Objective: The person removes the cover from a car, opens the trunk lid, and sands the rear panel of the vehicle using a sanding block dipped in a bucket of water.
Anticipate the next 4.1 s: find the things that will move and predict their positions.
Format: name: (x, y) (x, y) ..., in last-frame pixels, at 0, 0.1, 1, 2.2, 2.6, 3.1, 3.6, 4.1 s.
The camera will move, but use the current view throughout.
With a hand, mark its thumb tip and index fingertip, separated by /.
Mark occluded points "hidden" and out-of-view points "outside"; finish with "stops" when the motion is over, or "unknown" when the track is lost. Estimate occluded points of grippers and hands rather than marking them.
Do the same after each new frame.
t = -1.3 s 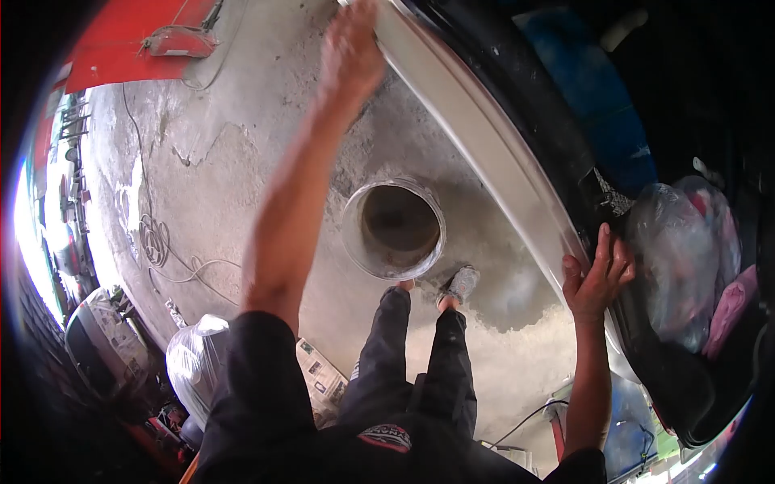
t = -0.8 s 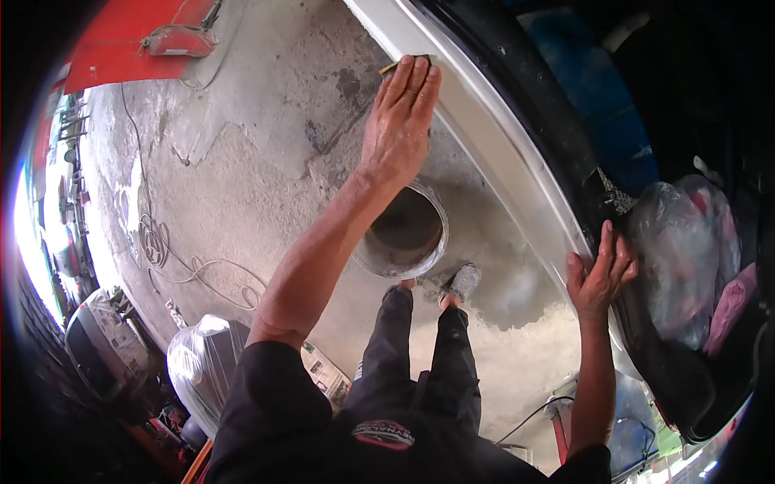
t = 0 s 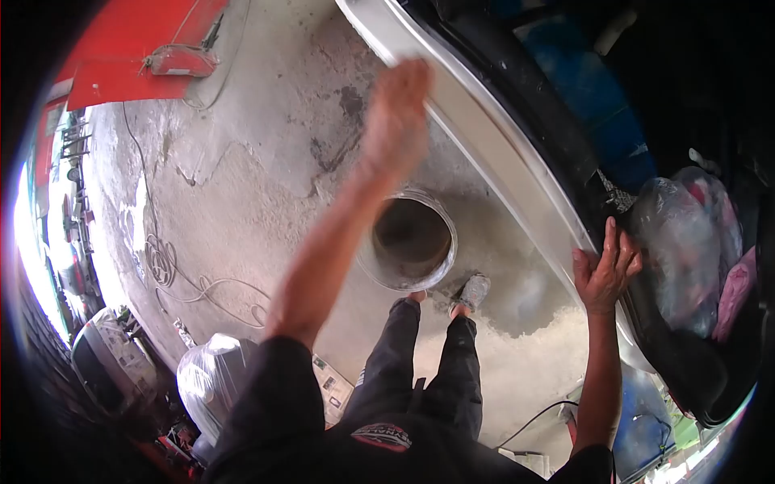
dark sanding block with yellow edge: (417, 83) (417, 83) (510, 196) (599, 331) (574, 358) (591, 368) (574, 321) (560, 307)
left hand: (408, 98)/(429, 67) (412, 116)/(441, 81) (504, 227)/(530, 205) (586, 350)/(611, 343) (582, 365)/(589, 338) (573, 320)/(598, 304) (541, 251)/(565, 243) (443, 264)/(457, 247)
right hand: (577, 247)/(610, 219) (577, 247)/(609, 218) (586, 251)/(612, 220) (591, 377)/(612, 362) (559, 368)/(594, 352) (586, 362)/(611, 356) (572, 331)/(595, 312) (570, 312)/(576, 292)

